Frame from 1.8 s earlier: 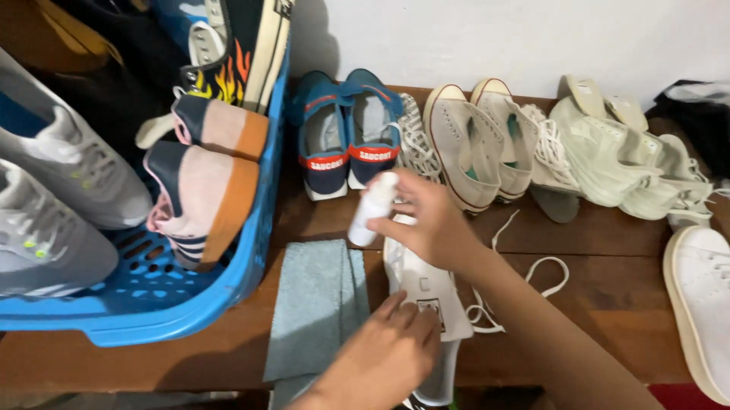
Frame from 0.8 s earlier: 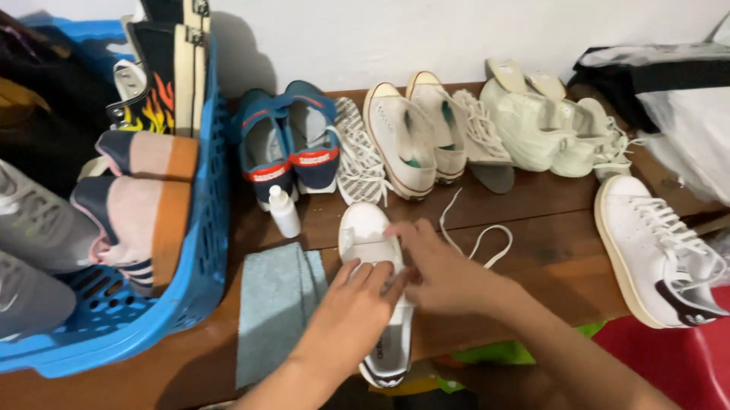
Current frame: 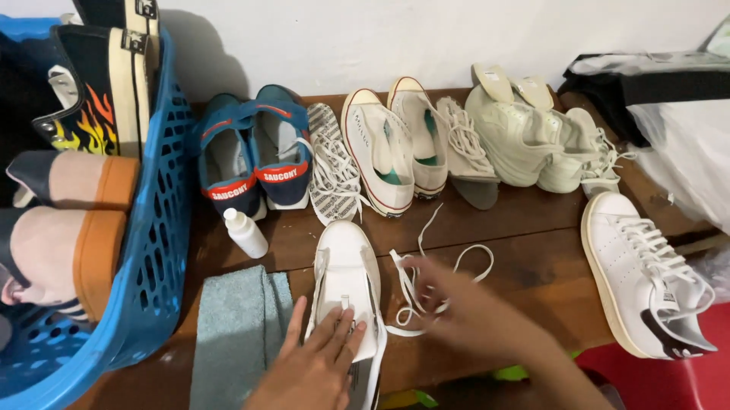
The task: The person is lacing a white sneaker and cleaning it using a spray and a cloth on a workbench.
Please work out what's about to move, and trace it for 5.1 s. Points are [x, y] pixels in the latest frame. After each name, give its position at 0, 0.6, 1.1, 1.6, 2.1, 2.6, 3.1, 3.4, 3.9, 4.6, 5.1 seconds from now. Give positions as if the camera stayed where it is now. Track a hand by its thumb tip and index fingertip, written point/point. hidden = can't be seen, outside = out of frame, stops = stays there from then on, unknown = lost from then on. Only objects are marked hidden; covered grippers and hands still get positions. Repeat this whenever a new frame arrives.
flat white shoelace: [431, 273] [415, 290] [364, 219] [428, 264] [356, 187] [355, 188] [326, 256] [401, 330] [356, 240] [370, 243] [335, 265]
left hand: [349, 381]/[363, 326] [354, 306]/[374, 249] [225, 234]/[254, 230] [335, 290]/[327, 225] [285, 155]/[298, 193] [252, 49]/[297, 77] [216, 138]/[214, 127] [405, 264]/[400, 259] [267, 240]/[247, 273] [235, 231]/[241, 274] [328, 280]/[331, 301]
right hand: [412, 325]/[398, 273] [425, 265]/[427, 266] [448, 251]/[454, 274] [467, 237]/[489, 265] [419, 252]/[433, 277] [399, 280]/[387, 317] [435, 238]/[450, 260] [379, 273]/[402, 288] [448, 238]/[472, 259] [500, 203]/[517, 217] [376, 264]/[351, 257]

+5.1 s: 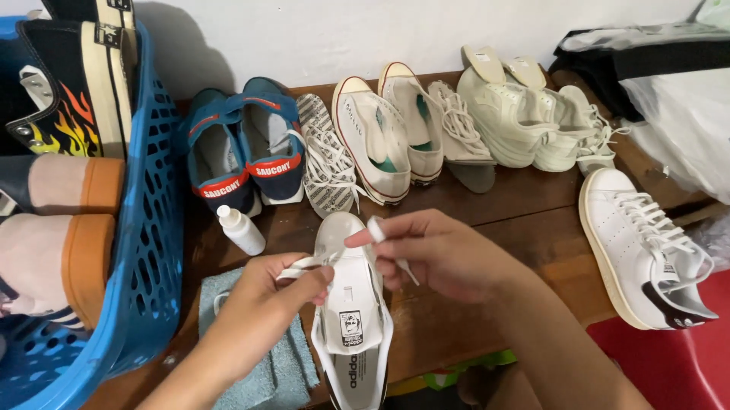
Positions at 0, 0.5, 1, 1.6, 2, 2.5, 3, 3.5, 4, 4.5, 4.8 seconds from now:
flat white shoelace: [336, 256] [343, 263] [353, 246] [325, 290] [323, 297] [313, 295] [317, 298] [362, 286] [361, 282] [371, 251] [390, 223]
left hand: [331, 272]/[335, 293] [351, 274]/[354, 271] [334, 260]/[320, 297] [296, 284]/[260, 298] [285, 281]/[252, 294] [281, 282]/[247, 296] [312, 287]/[293, 277] [367, 298]/[364, 296] [361, 289]/[361, 286] [340, 276]/[313, 291] [270, 282]/[229, 326]
right hand: [379, 253]/[353, 247] [368, 282]/[362, 280] [388, 230]/[382, 231] [362, 326]/[357, 325] [355, 335]/[346, 341] [350, 341]/[347, 330] [372, 298]/[372, 299] [371, 302]/[364, 291] [363, 288]/[361, 282] [444, 225]/[448, 209] [555, 165]/[559, 153]

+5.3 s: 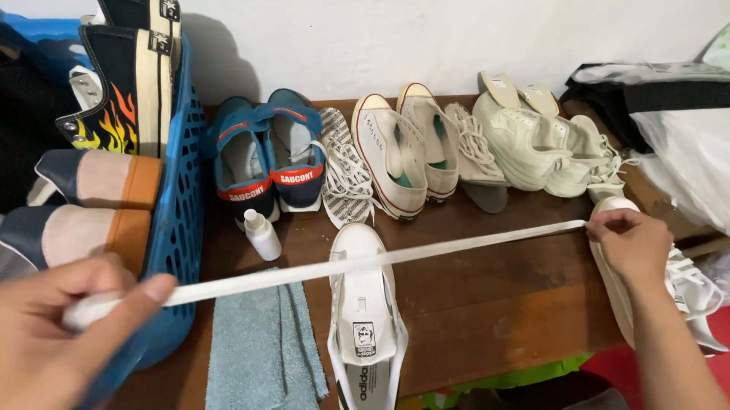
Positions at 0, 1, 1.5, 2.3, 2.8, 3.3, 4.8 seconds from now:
flat white shoelace: [371, 261] [322, 251] [317, 253] [430, 266] [459, 251] [438, 260] [423, 289]
left hand: [166, 279]/[107, 333] [232, 268]/[235, 239] unknown
right hand: [592, 225]/[595, 221] [467, 241]/[479, 262] [531, 186]/[530, 225] [498, 220]/[497, 222] [556, 179]/[554, 181] [473, 206]/[470, 202] [368, 231]/[359, 230]

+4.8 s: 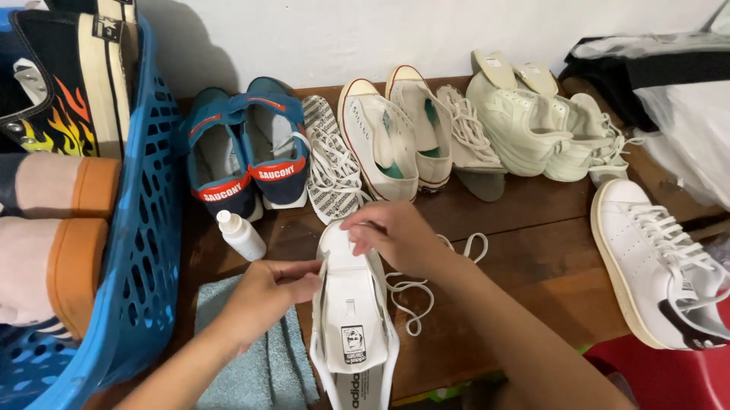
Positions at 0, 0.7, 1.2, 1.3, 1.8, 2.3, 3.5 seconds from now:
flat white shoelace: [413, 290] [425, 254] [425, 257] [426, 257] [413, 286] [427, 256] [415, 263]
left hand: [320, 282]/[326, 263] [342, 289]/[326, 267] [342, 290]/[325, 269] [342, 290]/[325, 269] [329, 285]/[330, 265] [331, 283]/[325, 260] [337, 278]/[337, 247]
right hand: [352, 230]/[343, 229] [320, 254]/[309, 263] [329, 256]/[320, 268] [333, 261]/[323, 269] [322, 261]/[319, 265] [340, 273]/[341, 261] [458, 265]/[478, 275]

